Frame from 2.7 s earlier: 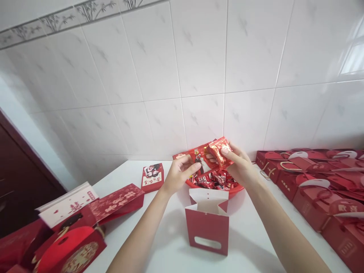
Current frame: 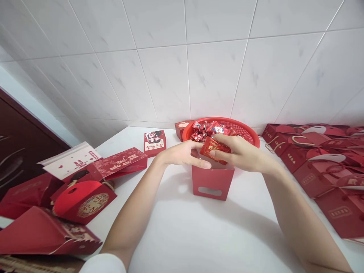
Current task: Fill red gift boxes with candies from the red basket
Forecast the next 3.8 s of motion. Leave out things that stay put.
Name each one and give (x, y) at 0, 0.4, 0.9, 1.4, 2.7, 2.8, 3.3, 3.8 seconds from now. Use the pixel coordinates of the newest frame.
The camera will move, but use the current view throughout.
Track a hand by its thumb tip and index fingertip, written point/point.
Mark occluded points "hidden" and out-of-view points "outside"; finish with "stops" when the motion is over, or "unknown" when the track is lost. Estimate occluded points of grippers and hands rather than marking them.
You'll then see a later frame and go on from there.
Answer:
bunch of red and gold snack packets: (215, 150) (216, 155) (214, 159) (222, 144) (217, 152) (216, 152) (215, 157) (218, 157)
right hand: (212, 152)/(223, 154) (216, 159)/(223, 156) (211, 166)/(208, 170) (224, 144)/(219, 134) (222, 153)/(218, 145) (222, 155)/(212, 141) (219, 160)/(213, 157) (214, 165)/(212, 169)

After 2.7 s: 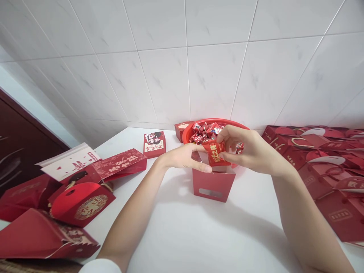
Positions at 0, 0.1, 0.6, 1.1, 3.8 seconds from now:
right hand: (222, 155)/(218, 147) (222, 158)/(212, 143) (219, 162)/(213, 159) (214, 167)/(212, 171) (218, 179)/(216, 180)

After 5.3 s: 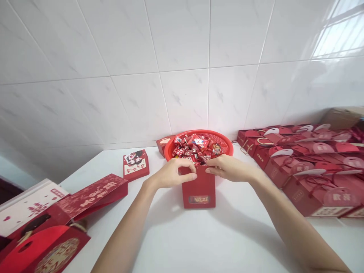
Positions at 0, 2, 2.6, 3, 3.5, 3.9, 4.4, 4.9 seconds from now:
red gift box with cartoon wedding couple: (136, 164) (135, 163) (171, 197) (177, 212) (192, 192) (196, 203) (197, 206) (197, 206)
left hand: (196, 175)/(194, 177) (149, 170)/(131, 160) (162, 182)/(153, 188) (183, 176)/(179, 180) (189, 175)/(181, 187) (198, 176)/(188, 184) (187, 158)/(187, 159) (190, 164)/(194, 155)
right hand: (206, 170)/(218, 172) (272, 205)/(269, 195) (181, 202)/(179, 186) (179, 190)/(180, 193) (195, 169)/(212, 177) (201, 170)/(218, 175) (202, 141)/(203, 147) (201, 159)/(200, 152)

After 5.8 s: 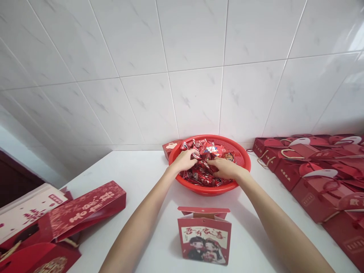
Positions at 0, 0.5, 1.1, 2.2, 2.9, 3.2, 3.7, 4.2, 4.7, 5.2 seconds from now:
handful of red and white wrapped candies: hidden hidden (217, 157) (222, 157) (229, 149) (229, 149) (237, 147) stops
right hand: (215, 174)/(207, 168) (216, 163)/(211, 162) (218, 151)/(216, 150) (215, 146)/(218, 150) (225, 143)/(228, 144) (223, 143)/(226, 144) (233, 138)/(235, 140) (232, 140)/(235, 142) stops

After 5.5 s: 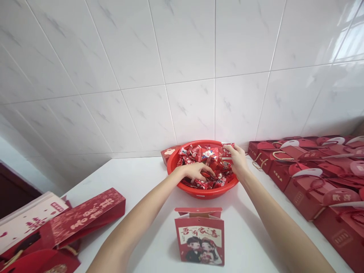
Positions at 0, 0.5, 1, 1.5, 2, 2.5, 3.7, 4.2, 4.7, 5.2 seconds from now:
handful of red and white wrapped candies: (227, 152) (225, 153) (219, 158) (219, 158) (220, 157) (222, 158) (213, 160) (217, 160) stops
left hand: (204, 182)/(216, 178) (210, 166)/(211, 157) (207, 161)/(208, 149) (205, 157)/(206, 150) (206, 157)/(204, 151) (201, 154)/(200, 158) (203, 160)/(202, 158) (189, 163)/(191, 158) (197, 171)/(196, 159) (201, 163)/(203, 159)
right hand: (223, 146)/(226, 148) (221, 147)/(223, 148) (212, 152)/(213, 152) (212, 151)/(212, 152) (214, 149)/(211, 150) (216, 148)/(217, 152) (207, 162)/(205, 162) (210, 156)/(209, 157) stops

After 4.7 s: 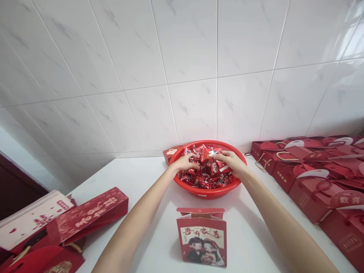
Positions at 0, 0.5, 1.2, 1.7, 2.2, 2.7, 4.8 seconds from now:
left hand: (199, 170)/(198, 159) (204, 163)/(205, 158) (203, 184)/(209, 177) (193, 159)/(199, 159) (206, 186)/(208, 180) (195, 170)/(198, 174) unknown

